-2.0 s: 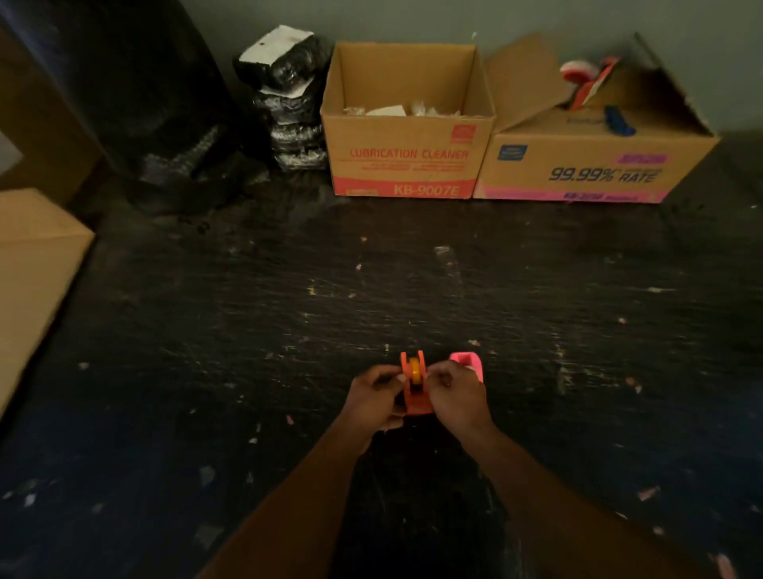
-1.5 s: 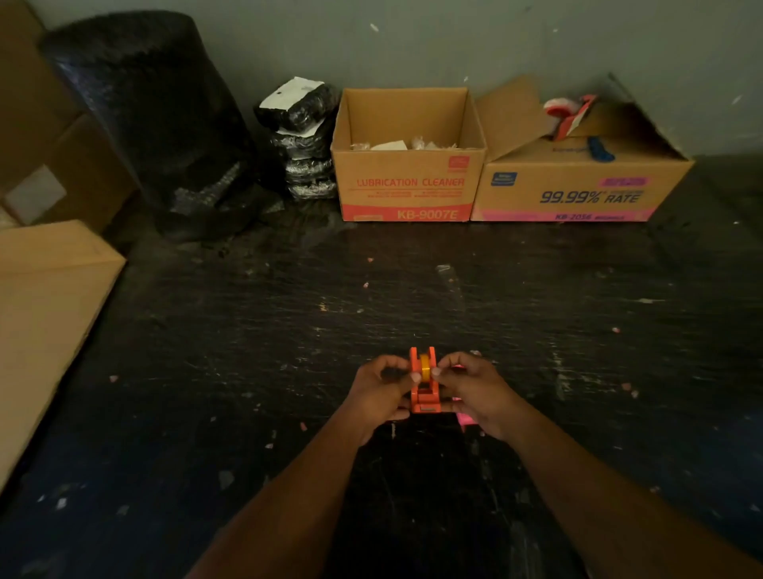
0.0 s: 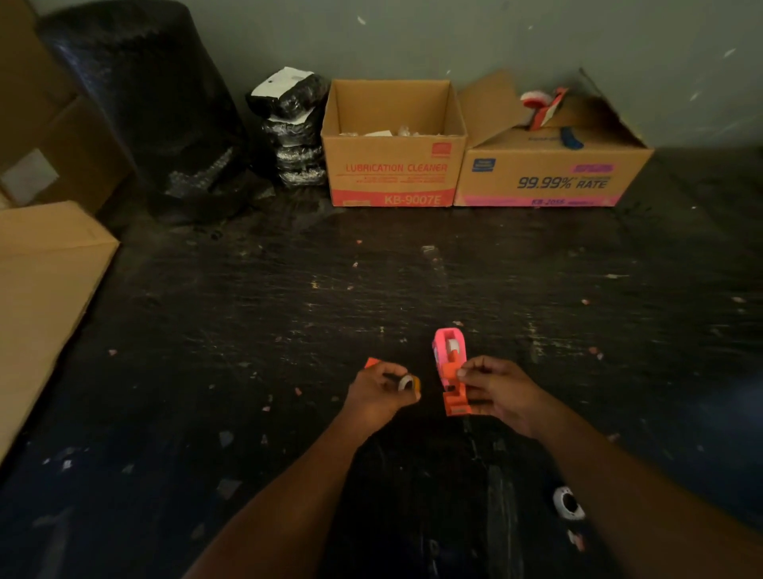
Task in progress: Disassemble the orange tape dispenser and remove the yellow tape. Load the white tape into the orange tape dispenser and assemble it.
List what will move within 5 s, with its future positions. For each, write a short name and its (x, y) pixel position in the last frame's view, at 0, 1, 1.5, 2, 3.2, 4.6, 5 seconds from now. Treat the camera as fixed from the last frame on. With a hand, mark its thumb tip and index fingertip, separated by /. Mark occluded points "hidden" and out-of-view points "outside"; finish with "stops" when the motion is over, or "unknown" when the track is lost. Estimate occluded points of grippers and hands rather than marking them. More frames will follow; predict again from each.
orange tape dispenser body half: (455, 393) (612, 480) (626, 533) (637, 538) (518, 428) (416, 353) (416, 346)
orange tape dispenser side half: (372, 363) (372, 363) (372, 363) (372, 363) (372, 363) (387, 353) (397, 337)
yellow tape roll: (410, 387) (404, 449) stops
white tape roll: hidden (576, 505) (576, 505) (576, 502) (506, 403) (411, 333) (412, 327)
left hand: (417, 399)/(408, 377) (528, 491)/(512, 445) (589, 525)/(554, 477) (581, 520)/(567, 487) (504, 421)/(494, 385) (393, 345)/(386, 338) (399, 329)/(397, 322)
right hand: (460, 376)/(453, 371) (615, 470)/(617, 469) (624, 521)/(630, 519) (633, 526)/(637, 522) (518, 406)/(507, 404) (420, 336)/(414, 335) (420, 329)/(415, 327)

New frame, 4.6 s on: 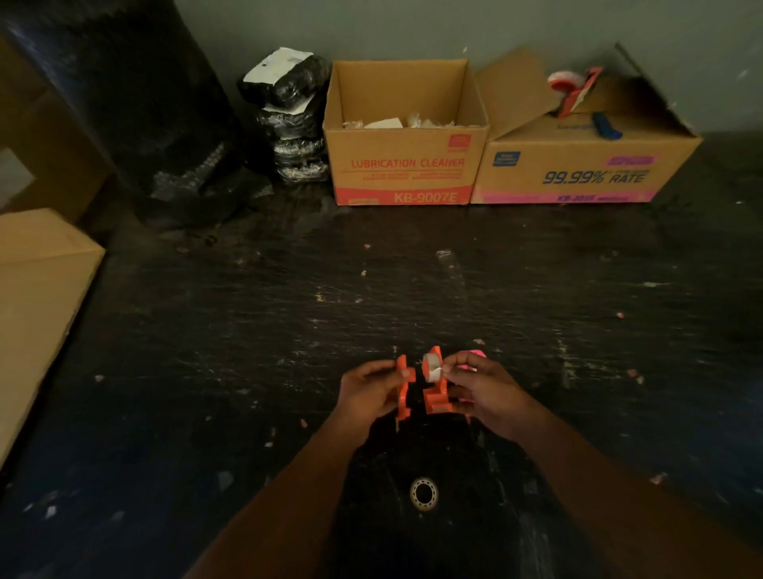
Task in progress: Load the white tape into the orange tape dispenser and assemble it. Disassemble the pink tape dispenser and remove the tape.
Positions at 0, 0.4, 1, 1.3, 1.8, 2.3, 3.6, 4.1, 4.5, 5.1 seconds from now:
orange tape dispenser body half: (438, 389) (438, 385) (436, 386) (436, 386) (440, 389) (436, 393) (425, 400) (428, 397) (428, 397) (436, 408)
orange tape dispenser side half: (404, 386) (415, 371) (418, 375) (418, 376) (420, 381) (420, 385) (411, 389) (412, 391) (412, 391) (418, 394)
white tape roll: (432, 367) (434, 361) (429, 363) (429, 363) (429, 367) (428, 372) (421, 377) stops
left hand: (411, 377)/(402, 366) (418, 363)/(415, 351) (422, 363)/(415, 356) (422, 362)/(416, 354) (418, 352)/(418, 347) (416, 367)/(414, 358) (411, 387)/(410, 359) (411, 386)/(409, 357) (411, 387)/(409, 357) (410, 376)/(402, 350)
right hand: (442, 370)/(435, 367) (443, 363)/(436, 360) (439, 365)/(434, 362) (438, 367)/(435, 366) (439, 367)/(434, 366) (440, 384)/(437, 375) (423, 372)/(424, 386) (434, 421)/(426, 428) (431, 423)/(425, 431) (469, 410)/(469, 426)

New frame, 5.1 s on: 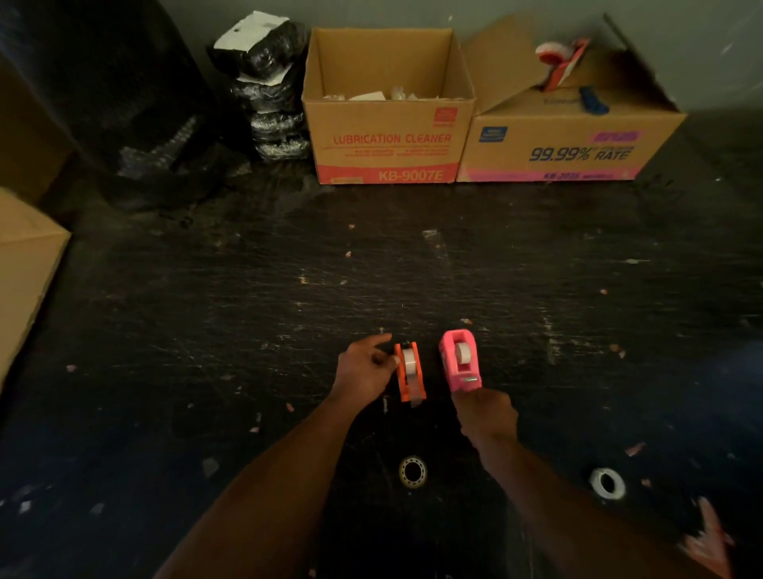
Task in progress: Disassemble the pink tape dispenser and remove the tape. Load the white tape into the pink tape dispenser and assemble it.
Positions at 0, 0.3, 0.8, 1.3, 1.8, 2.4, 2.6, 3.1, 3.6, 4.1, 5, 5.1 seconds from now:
white tape roll: (607, 484) (607, 484) (607, 484) (607, 484) (607, 484) (607, 484) (607, 484) (607, 484) (607, 484) (606, 485) (536, 436) (522, 426)
whitish tape roll: (463, 353) (463, 353) (463, 351) (463, 353) (464, 351) (489, 363) (502, 381) (556, 468) (542, 496) stops
small clear plastic spindle: hidden hidden hidden hidden hidden hidden (490, 381) (509, 445) (497, 482) (538, 488) (521, 437) (513, 430)
left hand: (397, 357)/(388, 331) (421, 338)/(417, 319) (449, 346)/(451, 331) (447, 345)/(450, 331) (441, 343)/(449, 332) (483, 371)/(481, 358) (502, 395)/(492, 375) (508, 453)/(504, 441) (495, 490)/(489, 475) (541, 495)/(534, 482) (519, 446)/(516, 436) (511, 440)/(507, 427)
right hand: (456, 389)/(456, 404) (483, 362)/(479, 358) (466, 360)/(460, 344) (470, 363)/(462, 343) (471, 363)/(459, 338) (495, 380)/(483, 352) (511, 404)/(499, 378) (562, 495)/(557, 465) (546, 508)/(544, 471) (620, 521)/(606, 482) (554, 472)/(548, 436) (544, 464)/(539, 432)

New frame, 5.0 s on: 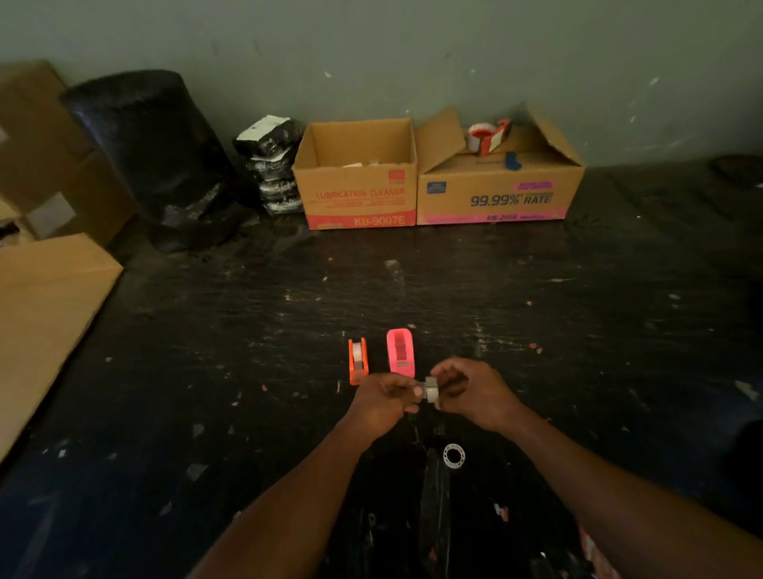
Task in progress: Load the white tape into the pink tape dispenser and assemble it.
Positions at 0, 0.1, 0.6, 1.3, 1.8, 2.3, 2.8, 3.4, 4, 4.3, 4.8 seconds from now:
white tape roll: (432, 389) (424, 384) (393, 360) (398, 340) (395, 342) (398, 342) stops
small clear plastic spindle: (421, 390) (415, 385) (388, 361) (393, 342) (391, 344) hidden hidden hidden hidden hidden hidden
left hand: (416, 395)/(419, 392) (411, 390)/(413, 385) (390, 361)/(393, 358) (395, 344)/(398, 341) (395, 347)/(397, 345) (384, 350)/(398, 346) (385, 355)/(397, 348) (391, 356)/(403, 339) (389, 352)/(400, 338) stops
right hand: (440, 412)/(432, 383) (433, 408)/(425, 379) (396, 377)/(391, 355) (399, 354)/(394, 334) (392, 352)/(392, 337) (398, 350)/(398, 338) (400, 353)/(398, 337) (400, 336)/(399, 356) (399, 346)/(397, 357) (399, 363)/(396, 370) (401, 369)/(399, 377)

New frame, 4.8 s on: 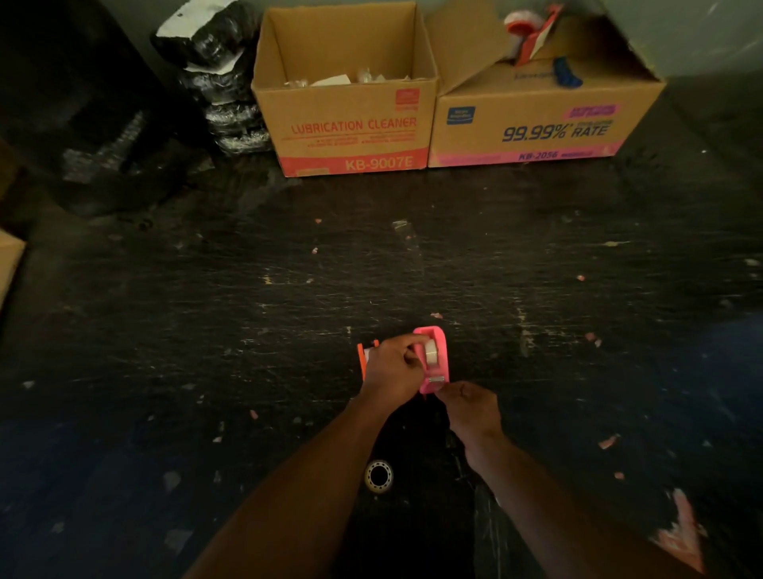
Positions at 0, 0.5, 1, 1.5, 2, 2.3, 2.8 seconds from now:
orange tape dispenser body half: (376, 344) (376, 344) (376, 344) (378, 357) (381, 370) (383, 377) (385, 371)
left hand: (412, 360)/(427, 338) (414, 364)/(428, 338) (414, 364)/(426, 340) (410, 354)/(423, 343) (392, 341)/(391, 322) (357, 354)/(355, 348) (360, 348)/(364, 342)
right hand: (433, 384)/(432, 395) (435, 381)/(438, 401) (468, 382)/(464, 390) (442, 350)/(435, 343) (443, 340)/(440, 334) stops

